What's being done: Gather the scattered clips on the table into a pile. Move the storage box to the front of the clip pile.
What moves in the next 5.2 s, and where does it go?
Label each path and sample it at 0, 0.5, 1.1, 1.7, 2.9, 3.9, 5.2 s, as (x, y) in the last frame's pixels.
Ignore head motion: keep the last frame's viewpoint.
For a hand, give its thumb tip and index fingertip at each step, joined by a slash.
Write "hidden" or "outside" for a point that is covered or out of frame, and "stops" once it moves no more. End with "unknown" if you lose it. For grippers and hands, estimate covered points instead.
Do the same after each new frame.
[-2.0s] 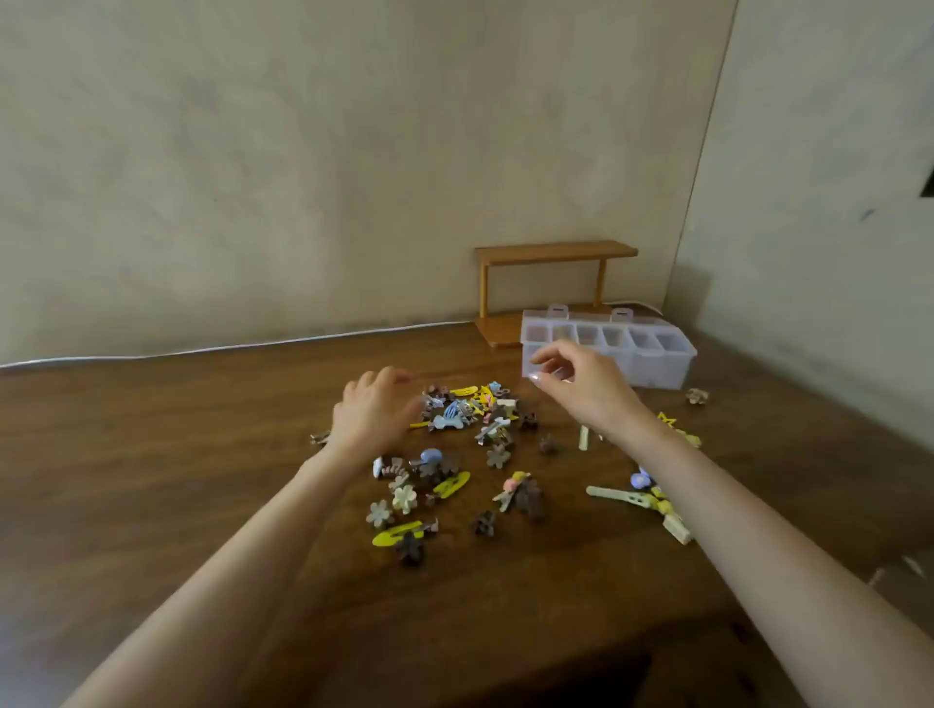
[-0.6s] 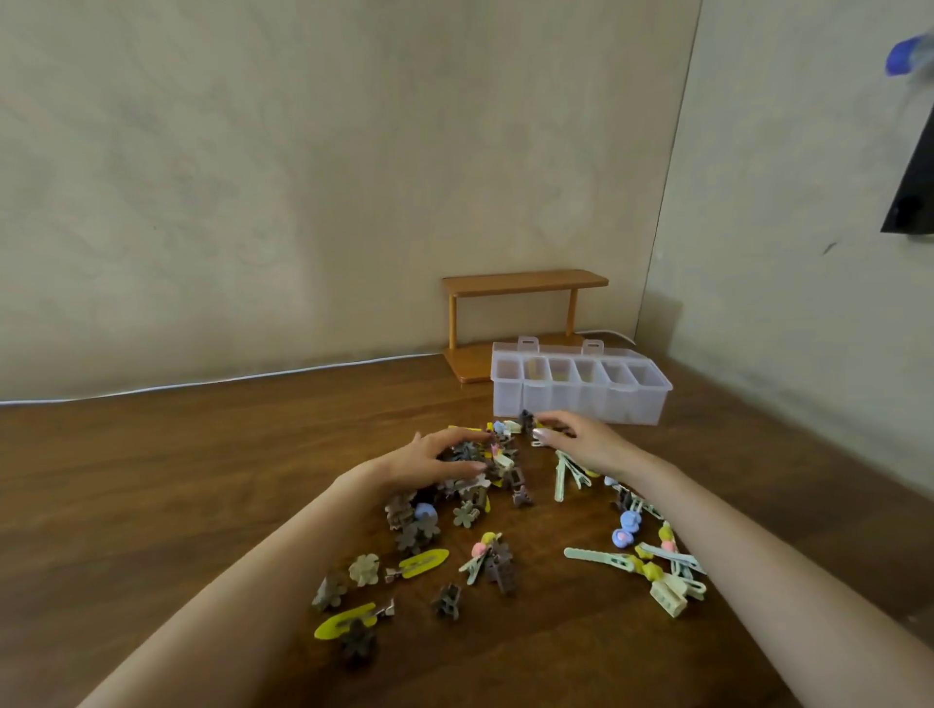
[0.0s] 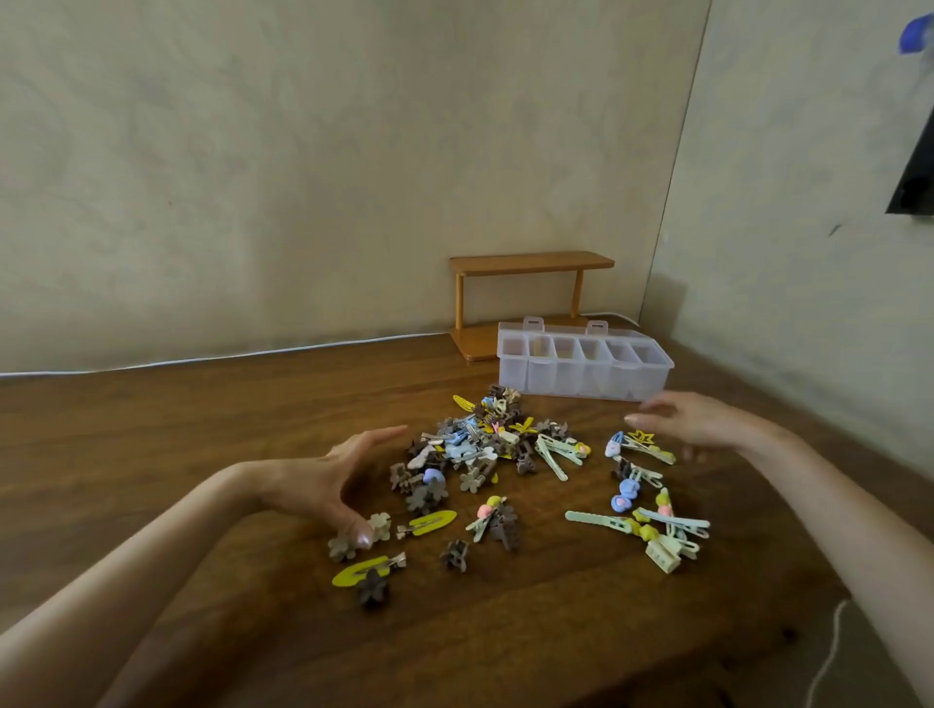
clear plastic storage box: (584, 362) (584, 362) (584, 362) (584, 362) (584, 362) (584, 362) (522, 384)
pile of assorted hair clips: (489, 474) (499, 473) (503, 479) (498, 467) (491, 477) (493, 499) (496, 505)
left hand: (376, 554)/(413, 433) (464, 516)/(442, 433) (410, 613)/(420, 450) (478, 470)/(443, 415) (486, 418)/(496, 431) (493, 399)/(502, 426) (417, 386)/(425, 378)
right hand: (624, 417)/(638, 410) (545, 433)/(561, 437) (715, 591)/(655, 476) (568, 482)/(557, 435) (507, 392)/(484, 408) (553, 429)/(531, 433) (569, 385)/(549, 382)

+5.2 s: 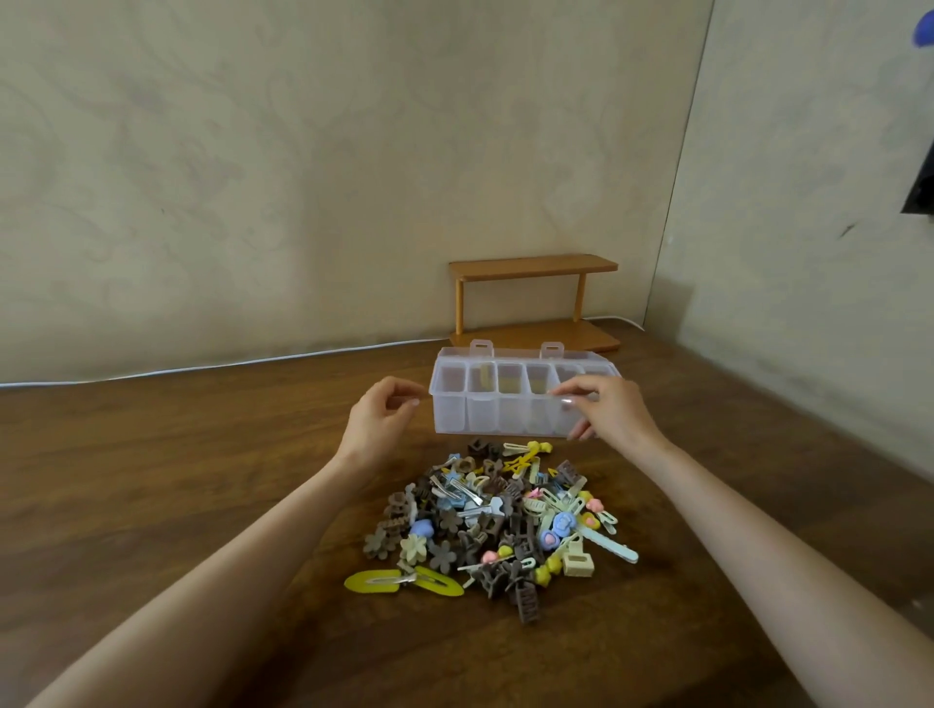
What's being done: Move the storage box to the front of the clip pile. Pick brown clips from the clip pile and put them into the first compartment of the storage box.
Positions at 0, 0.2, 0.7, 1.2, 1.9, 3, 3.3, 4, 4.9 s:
clear plastic storage box: (522, 394) (509, 402) (488, 411) (483, 395) stops
dark brown claw clip: hidden hidden hidden (466, 453) (410, 373) (408, 432) (408, 432) hidden hidden
brown claw clip: hidden hidden hidden hidden (564, 475) (506, 426) (409, 367) (405, 424) hidden
left hand: (414, 397)/(422, 388) (427, 404)/(429, 389) (421, 415)/(417, 412) (474, 448)/(476, 432) (410, 379)/(413, 363) (511, 439)/(511, 416) (412, 372)/(403, 357) (408, 368)/(407, 358) (407, 486)/(421, 472)
right hand: (572, 395)/(551, 391) (560, 407)/(538, 401) (545, 405)/(523, 406) (540, 394)/(526, 378) (554, 484)/(551, 471) (516, 431)/(521, 412) (519, 439)/(517, 432) (514, 450)/(506, 445) (438, 474)/(437, 468)

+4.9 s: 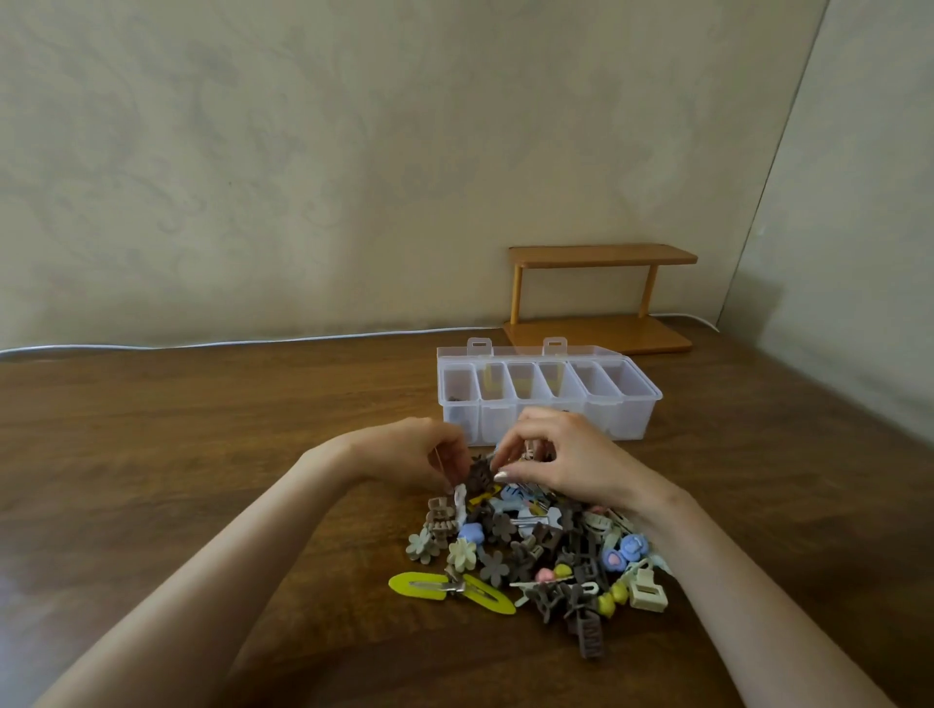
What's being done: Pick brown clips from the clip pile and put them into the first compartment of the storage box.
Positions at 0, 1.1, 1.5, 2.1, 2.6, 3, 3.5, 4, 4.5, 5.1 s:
brown claw clip: (480, 472) (469, 380) (452, 383) hidden hidden hidden hidden hidden hidden hidden
brown claw clip: hidden hidden hidden hidden hidden hidden (547, 520) (536, 453) (457, 412) hidden
left hand: (457, 484)/(472, 470) (471, 394)/(467, 372) (450, 373)/(439, 353) (511, 462)/(521, 454) (477, 481)/(494, 459) (531, 506)/(525, 484) (551, 527)/(556, 500) (539, 451)/(545, 449) (445, 369)/(447, 353) (574, 521)/(585, 514)
right hand: (492, 476)/(492, 469) (519, 410)/(514, 411) (523, 422)/(514, 424) (545, 462)/(525, 467) (558, 451)/(546, 445) (560, 455)/(546, 441) (554, 453)/(543, 442) (553, 449)/(544, 440) (553, 448)/(543, 439) (569, 463)/(561, 457)

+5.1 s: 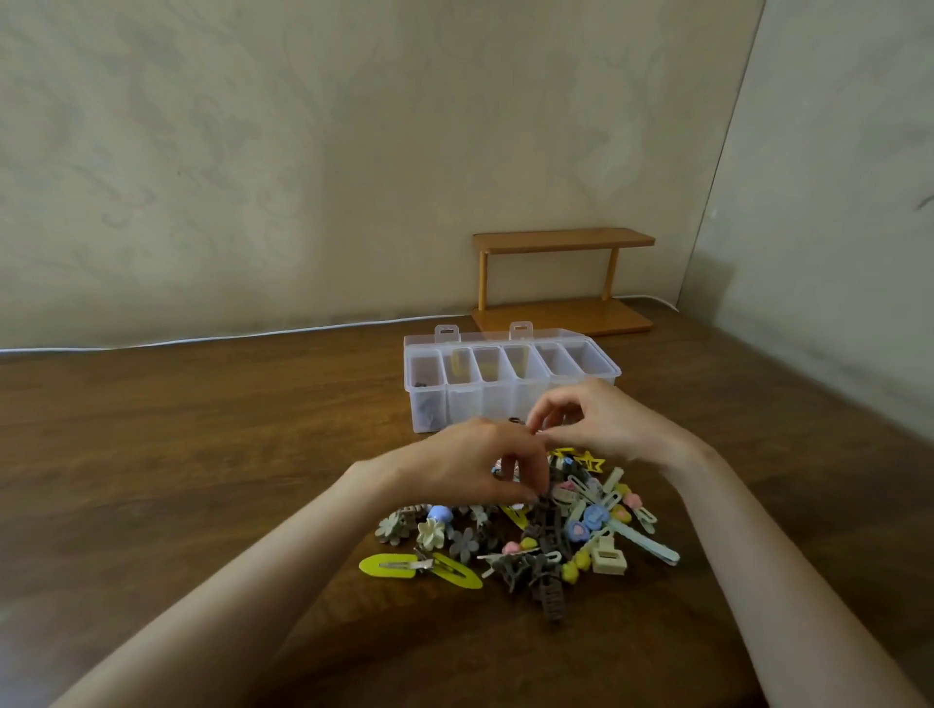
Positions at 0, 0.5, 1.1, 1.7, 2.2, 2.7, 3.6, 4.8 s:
brown claw clip: hidden (540, 511) (451, 355) (424, 383) (424, 380) (427, 379) hidden hidden
brown rectangular claw clip: (552, 599) (552, 599) (552, 599) (552, 599) (552, 599) (552, 599) (552, 599) (536, 443)
left hand: (537, 494)/(547, 488) (508, 469)/(518, 452) (450, 364)/(444, 356) (392, 384)/(429, 373) (396, 385)/(432, 365) (398, 377)/(436, 345) (427, 383)/(459, 375) (524, 464)/(526, 432)
right hand: (533, 440)/(524, 436) (550, 518)/(519, 502) (546, 438)/(536, 431) (549, 438)/(540, 438) (550, 440)/(542, 438) (550, 439)/(542, 437) (531, 507)/(523, 486) (546, 446)/(539, 442)

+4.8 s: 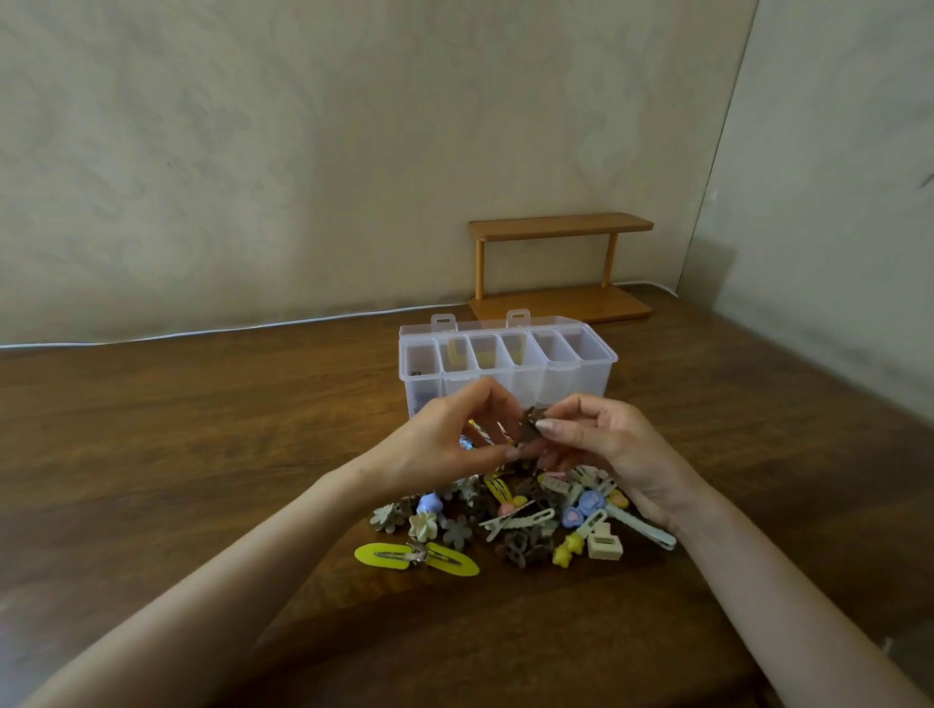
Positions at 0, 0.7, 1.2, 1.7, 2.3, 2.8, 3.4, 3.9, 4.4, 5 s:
brown rectangular claw clip: (530, 429) (500, 404) (422, 368) (422, 368) (422, 368) hidden hidden hidden hidden hidden
beige flower claw clip: hidden hidden hidden hidden (473, 484) (459, 427) (448, 342) (457, 395) hidden hidden
beige claw clip: hidden hidden hidden hidden hidden hidden hidden hidden (481, 477) (486, 420)
left hand: (518, 450)/(520, 418) (503, 417)/(493, 390) (415, 345)/(407, 328) (474, 408)/(476, 400) (478, 485)/(490, 477) (460, 420)/(468, 412) (443, 341)/(440, 327) (432, 363)/(438, 357) (466, 418)/(467, 407) (486, 426)/(482, 410)
right hand: (540, 432)/(533, 428) (537, 414)/(521, 423) (542, 413)/(533, 412) (540, 467)/(521, 462) (534, 477)/(522, 465) (525, 463)/(514, 459) (480, 473)/(463, 468) (492, 494)/(473, 486) (468, 492)/(472, 465) (479, 450)/(481, 407)

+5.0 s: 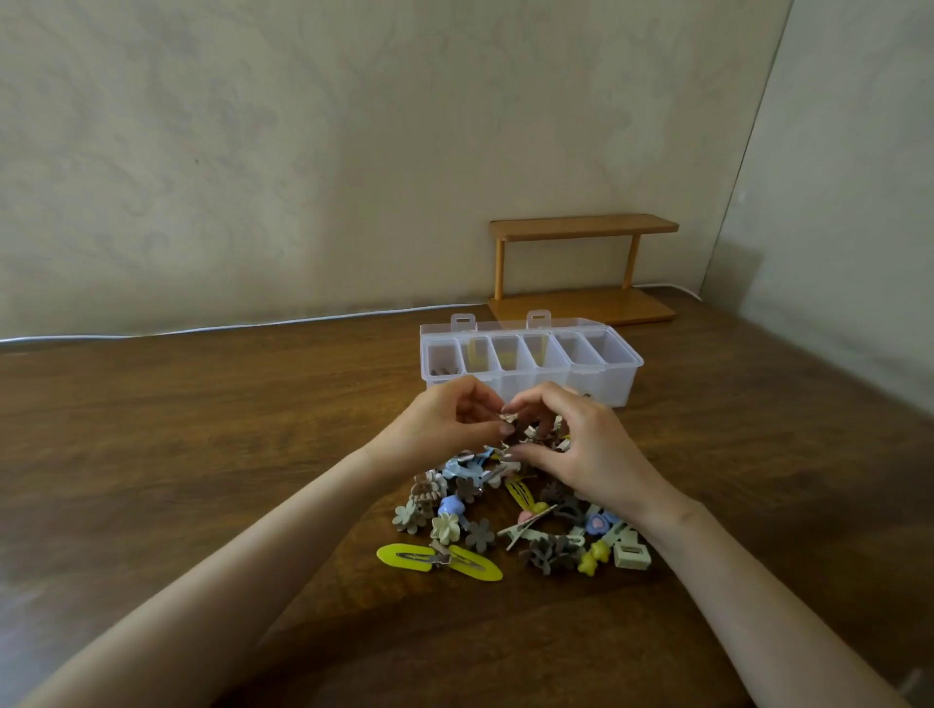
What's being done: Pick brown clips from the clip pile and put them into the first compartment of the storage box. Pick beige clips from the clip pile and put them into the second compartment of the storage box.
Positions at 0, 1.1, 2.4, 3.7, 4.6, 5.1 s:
beige claw clip: (509, 422) (481, 396) hidden hidden hidden hidden
beige flower claw clip: hidden hidden (447, 364) (479, 371) hidden hidden
beige flower claw clip: hidden hidden hidden (477, 438) (478, 355) (480, 373)
left hand: (511, 428)/(506, 412) (439, 395)/(440, 382) (443, 373)/(445, 351) (439, 410)/(436, 398) (484, 341)/(472, 342) (436, 354)/(438, 351)
right hand: (503, 453)/(506, 409) (525, 434)/(517, 426) (531, 405)/(527, 394) (476, 430)/(467, 420) (511, 387)/(502, 385) (491, 404)/(482, 402)

